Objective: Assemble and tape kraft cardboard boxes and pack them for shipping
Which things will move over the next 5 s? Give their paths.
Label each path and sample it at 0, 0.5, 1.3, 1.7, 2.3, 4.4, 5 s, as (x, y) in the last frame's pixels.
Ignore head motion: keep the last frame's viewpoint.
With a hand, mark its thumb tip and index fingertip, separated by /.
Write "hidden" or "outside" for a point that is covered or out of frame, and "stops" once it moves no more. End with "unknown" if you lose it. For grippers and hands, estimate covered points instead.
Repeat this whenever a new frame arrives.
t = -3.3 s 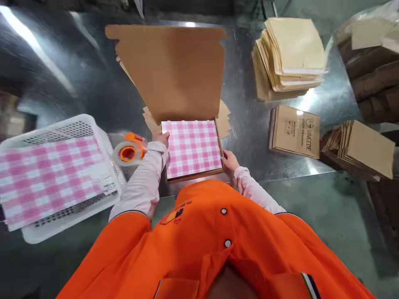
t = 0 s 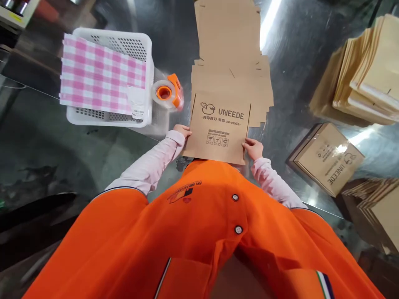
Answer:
printed kraft cardboard mailer box: (218, 130) (220, 129) (226, 130) (228, 130) (225, 128) (217, 132) (229, 133)
left hand: (197, 131)/(192, 129) (191, 126)/(185, 127) (174, 92)/(177, 89) (172, 93)/(179, 97) (169, 101)/(171, 99) (169, 114)/(172, 109) (197, 120)/(205, 109)
right hand: (243, 144)/(244, 139) (260, 135)/(254, 135) (274, 141)/(271, 137) (288, 141)/(278, 139) (280, 148)/(274, 140) (259, 164)/(263, 153) (267, 159)/(272, 131)

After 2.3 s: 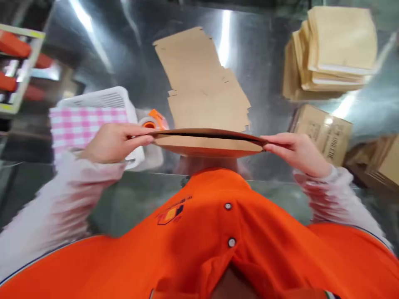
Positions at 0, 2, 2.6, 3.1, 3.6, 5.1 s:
printed kraft cardboard mailer box: (209, 145) (204, 150) (214, 147) (215, 145) (217, 145) (204, 139)
left hand: (152, 138)/(154, 134) (155, 149)/(157, 142) (181, 146)/(186, 133) stops
right hand: (264, 146)/(257, 140) (252, 165)/(253, 154) (256, 159)/(252, 133) (265, 150)/(254, 142) (268, 151)/(255, 146) (229, 142)/(220, 124)

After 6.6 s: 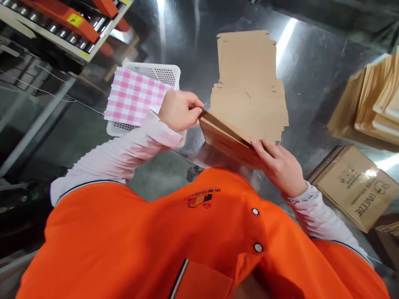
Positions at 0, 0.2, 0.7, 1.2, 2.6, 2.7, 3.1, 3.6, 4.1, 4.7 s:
printed kraft cardboard mailer box: (231, 141) (231, 140) (230, 139) (231, 138) (231, 139) (232, 141) (236, 149) (239, 152) (241, 148) (248, 131)
orange tape dispenser with clear tape: (197, 112) (197, 112) (197, 112) (197, 112) (193, 103) (181, 96) (203, 133) (222, 144) (225, 151) (236, 147)
left hand: (197, 109)/(205, 109) (198, 107)/(206, 107) (198, 107)/(205, 106) (203, 118)/(202, 113) (198, 105)/(200, 93) (190, 105)/(189, 86) (220, 125)/(222, 101) (246, 130)/(241, 121) (229, 172)/(227, 144) (237, 161)/(232, 141)
right hand: (265, 156)/(250, 140) (265, 154)/(251, 139) (266, 154)/(252, 140) (265, 153)/(251, 139) (260, 153)/(249, 145) (258, 153)/(247, 144) (247, 153)/(240, 142) (248, 149)/(241, 141) (250, 147)/(245, 130) (259, 126)/(254, 112)

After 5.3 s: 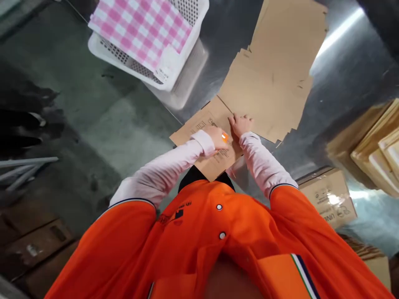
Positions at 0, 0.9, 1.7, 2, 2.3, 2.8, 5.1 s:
printed kraft cardboard mailer box: (209, 140) (208, 142) (216, 143) (219, 144) (216, 146) (219, 143) hidden
orange tape dispenser with clear tape: (210, 153) (178, 177) (232, 143) (241, 139) (246, 141) (187, 171) (242, 153)
right hand: (229, 119)/(233, 119) (222, 124)/(226, 114) unknown

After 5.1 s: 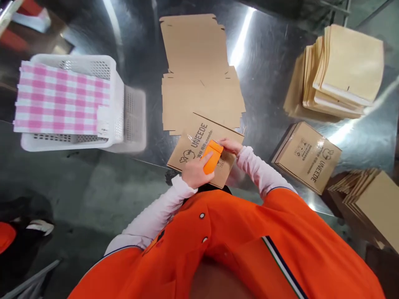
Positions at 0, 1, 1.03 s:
orange tape dispenser with clear tape: (212, 156) (217, 136) (217, 136)
left hand: (211, 170)/(209, 153) (220, 144)/(215, 138) (220, 144)/(215, 138)

